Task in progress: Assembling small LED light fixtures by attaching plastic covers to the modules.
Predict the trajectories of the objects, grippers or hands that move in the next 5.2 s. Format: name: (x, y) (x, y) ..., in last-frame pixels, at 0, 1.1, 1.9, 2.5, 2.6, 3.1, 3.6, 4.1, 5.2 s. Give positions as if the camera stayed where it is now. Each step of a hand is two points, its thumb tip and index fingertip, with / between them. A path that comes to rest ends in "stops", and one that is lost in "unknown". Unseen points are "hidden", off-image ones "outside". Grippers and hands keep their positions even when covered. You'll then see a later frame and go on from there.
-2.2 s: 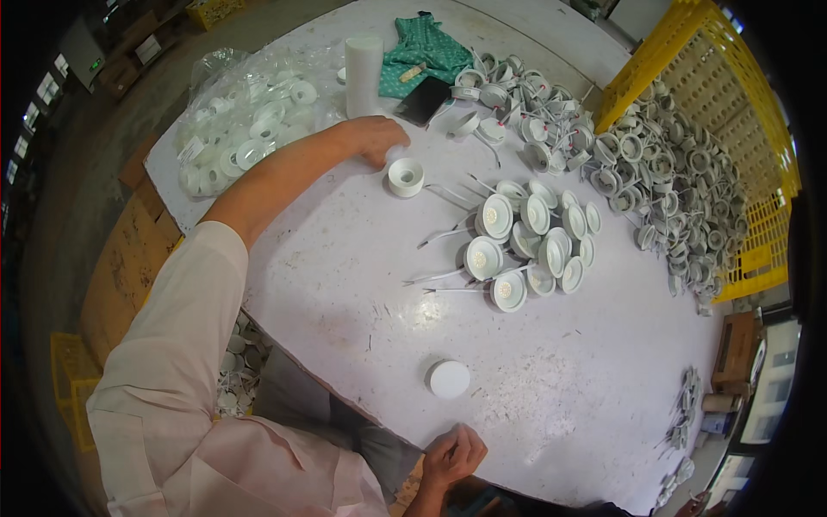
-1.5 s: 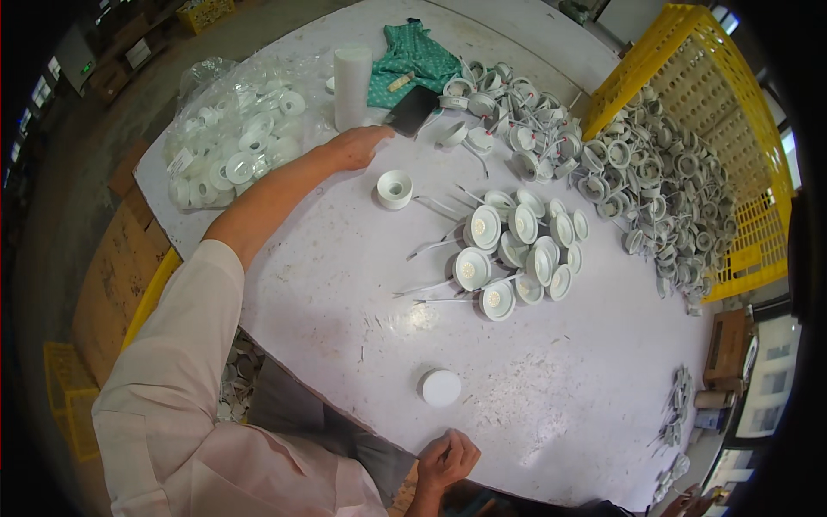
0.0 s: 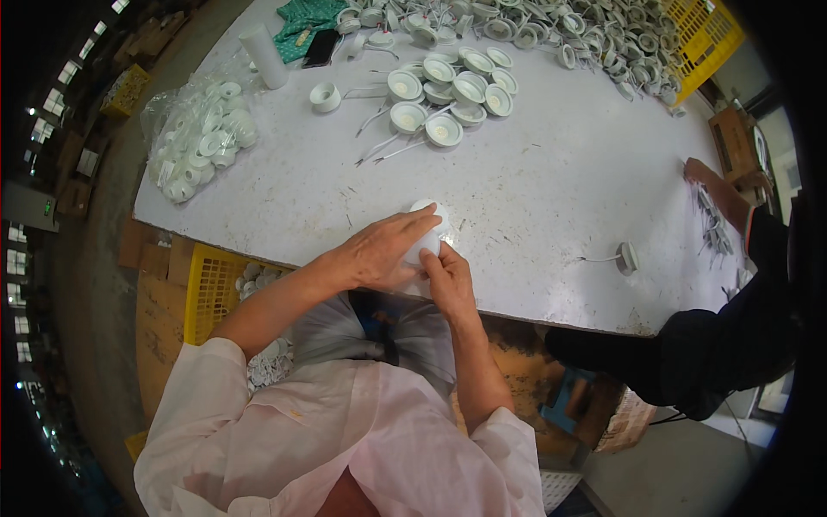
small stack of white plastic cover discs: (423, 246) (432, 219) stops
white round LED module with wire: (627, 257) (627, 257) (603, 252) (404, 272) (392, 270) (363, 283) (368, 286) (371, 286) (377, 287)
white plastic cover disc: hidden hidden hidden hidden hidden (442, 208) (454, 210) (464, 227) (388, 282)
left hand: (414, 269)/(435, 215) (423, 236)/(440, 201) (419, 234)/(449, 197) (421, 309)/(408, 239) (411, 306)/(395, 239) (390, 311)/(369, 254) (393, 314)/(373, 258) (397, 313)/(377, 257) (387, 287)/(393, 260)
right hand: (423, 250)/(414, 251) (612, 273)/(615, 280) (585, 276)/(583, 280) (409, 295)/(409, 285) (401, 295)/(402, 290) (448, 208)/(466, 224) (468, 210)/(469, 228) (473, 234)/(473, 237) (405, 310)/(386, 287)

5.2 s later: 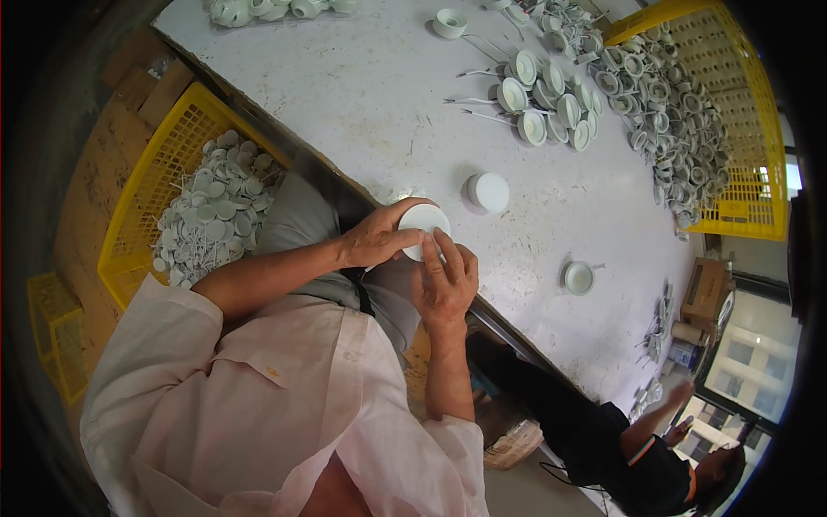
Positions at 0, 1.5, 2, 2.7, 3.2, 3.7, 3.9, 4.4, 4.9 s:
white round LED module with wire: (578, 277) (577, 272) (384, 273) (346, 233) (350, 233) (391, 222) (404, 219) (416, 215) (415, 215)
white plastic cover disc: hidden hidden hidden (495, 194) (508, 198) (509, 229) (469, 260) (423, 224) (419, 223)
left hand: (421, 235)/(433, 210) (187, 205)/(184, 197) (377, 294)/(403, 257) (335, 250)/(360, 253) (352, 260)/(375, 249) (387, 252)/(404, 237) (403, 247)/(418, 231) (416, 229)/(421, 225) (412, 227)/(420, 223)
right hand: (423, 265)/(429, 236) (554, 273)/(598, 284) (408, 317)/(421, 250) (503, 199)/(513, 207) (517, 204)/(513, 213) (506, 236)/(506, 229) (475, 253)/(480, 242) (422, 259)/(428, 236) (417, 254)/(420, 232)

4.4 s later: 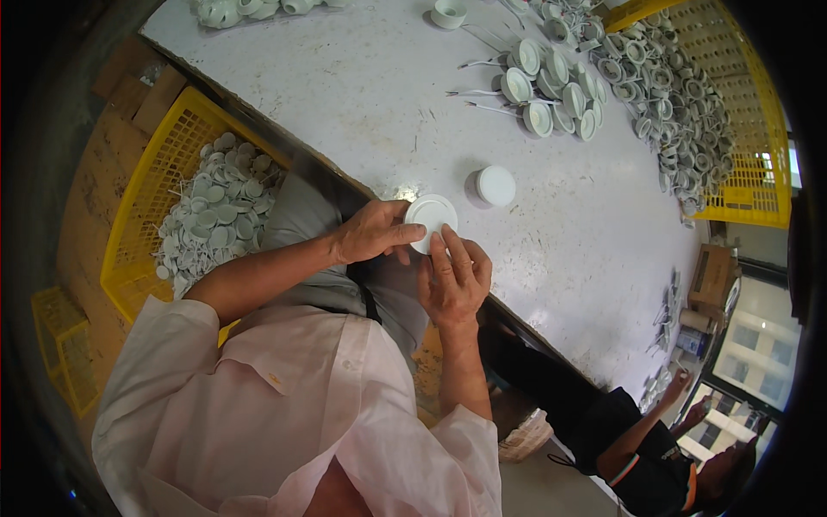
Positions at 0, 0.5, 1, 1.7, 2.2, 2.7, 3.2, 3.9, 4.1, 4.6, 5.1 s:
white round LED module with wire: (430, 224) (427, 224) (427, 224) (407, 217) (227, 212) hidden hidden hidden hidden hidden hidden
white plastic cover disc: (432, 224) (427, 223) (427, 223) (407, 217) (227, 212) hidden hidden hidden hidden hidden hidden
white round LED module with wire: hidden (632, 268) (632, 268) (632, 268) (627, 270) (619, 260) (496, 228) (394, 219) (395, 219) (399, 221) (424, 222)
white plastic cover disc: hidden hidden hidden hidden hidden hidden hidden (501, 186) (513, 191) (525, 214) (462, 248)
left hand: (425, 230)/(429, 225) (420, 227)/(428, 222) (422, 226)/(431, 219) (399, 207)/(408, 212) (220, 198)/(226, 199) (176, 248)/(172, 252) (415, 267)/(423, 206) (404, 256)/(397, 194) unknown
right hand: (432, 260)/(437, 237) (426, 254)/(429, 233) (431, 254)/(430, 232) (452, 255)/(464, 234) (616, 274)/(614, 281) (602, 274)/(599, 276) (478, 260)/(481, 249) (512, 191)/(516, 195) (525, 194)/(522, 199) (531, 224)/(529, 222) (476, 251)/(480, 238)

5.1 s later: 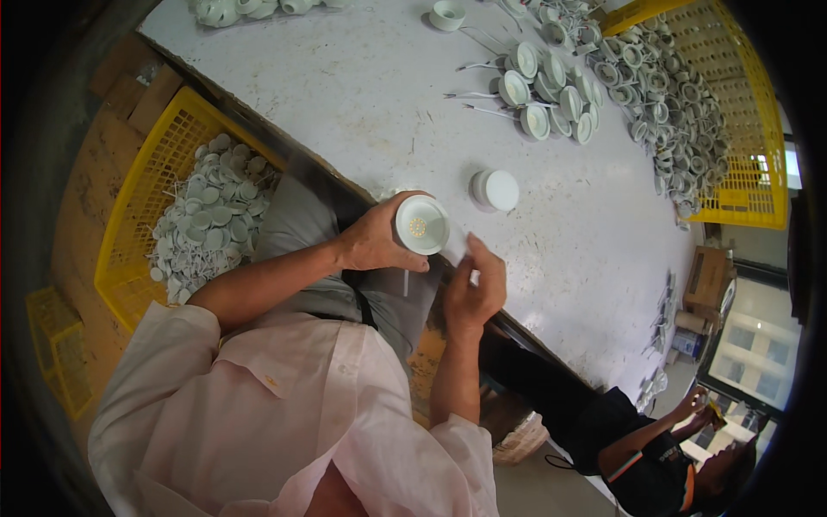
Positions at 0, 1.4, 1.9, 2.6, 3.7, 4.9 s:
white round LED module with wire: (423, 225) (411, 232) (264, 169) hidden hidden hidden
white plastic cover disc: (459, 251) (410, 228) (255, 170) hidden hidden hidden
white round LED module with wire: hidden hidden (598, 307) (597, 297) (380, 259) (409, 237)
white plastic cover disc: hidden hidden hidden hidden (500, 189) (489, 236)
left hand: (425, 266)/(429, 200) (414, 232)/(424, 204) (246, 155)/(259, 150) (173, 213)/(170, 205) (368, 300)/(385, 259) (405, 271)/(415, 233)
right hand: (473, 254)/(477, 241) (421, 264)/(422, 248) (527, 273)/(538, 260) (585, 284)/(611, 300) (511, 193)/(516, 207) (499, 238)/(493, 252)

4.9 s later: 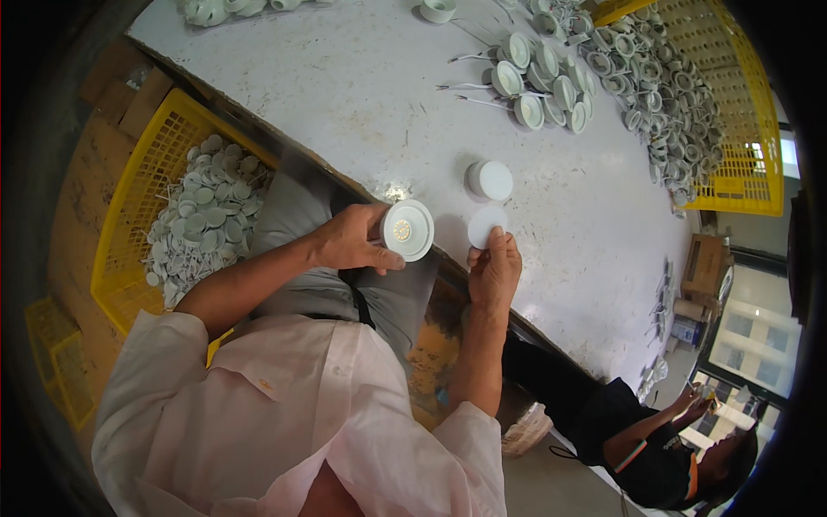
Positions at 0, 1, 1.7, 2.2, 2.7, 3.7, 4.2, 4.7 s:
white round LED module with wire: (407, 230) (413, 231) (415, 230) (216, 184) hidden hidden hidden hidden
white plastic cover disc: (487, 227) (414, 230) (414, 230) (216, 185) hidden hidden hidden hidden
white round LED module with wire: hidden hidden hidden hidden hidden (602, 255) (508, 234) (388, 208)
left hand: (404, 265)/(412, 227) (412, 237)/(420, 207) (411, 222)/(419, 209) (207, 177)/(214, 174) (148, 230)/(151, 232) (258, 195)/(265, 194) (466, 278)/(471, 219) (403, 244)/(394, 194)
right hand: (498, 228)/(492, 243) (422, 230)/(437, 234) (425, 228)/(436, 238) (509, 238)/(507, 240) (519, 237)/(514, 239) (590, 270)/(589, 277) (490, 267)/(489, 270) (505, 203)/(512, 205)

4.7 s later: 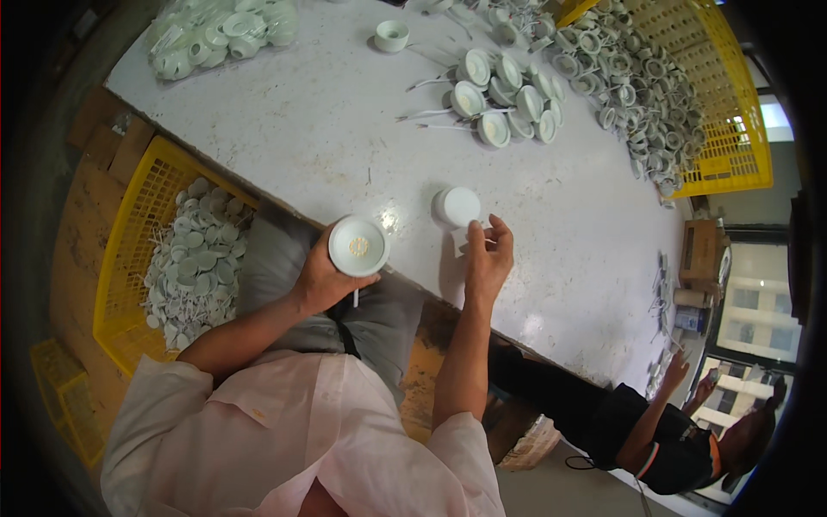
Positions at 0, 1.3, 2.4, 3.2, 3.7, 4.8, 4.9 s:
white round LED module with wire: (358, 246) (383, 250) (380, 257) hidden hidden hidden hidden
white plastic cover disc: (461, 206) (401, 258) (379, 256) hidden hidden hidden hidden
left hand: (375, 279)/(363, 230) (390, 280)/(390, 225) (374, 250)/(380, 225) (174, 274)/(177, 272) (188, 261)/(191, 260) (295, 239)/(292, 224) (296, 242)/(294, 227)
right hand: (474, 226)/(482, 226) (419, 280)/(415, 260) (385, 285)/(385, 265) (458, 254)/(478, 237) (463, 252)/(485, 237) (468, 272)/(478, 262) (467, 270)/(477, 260)

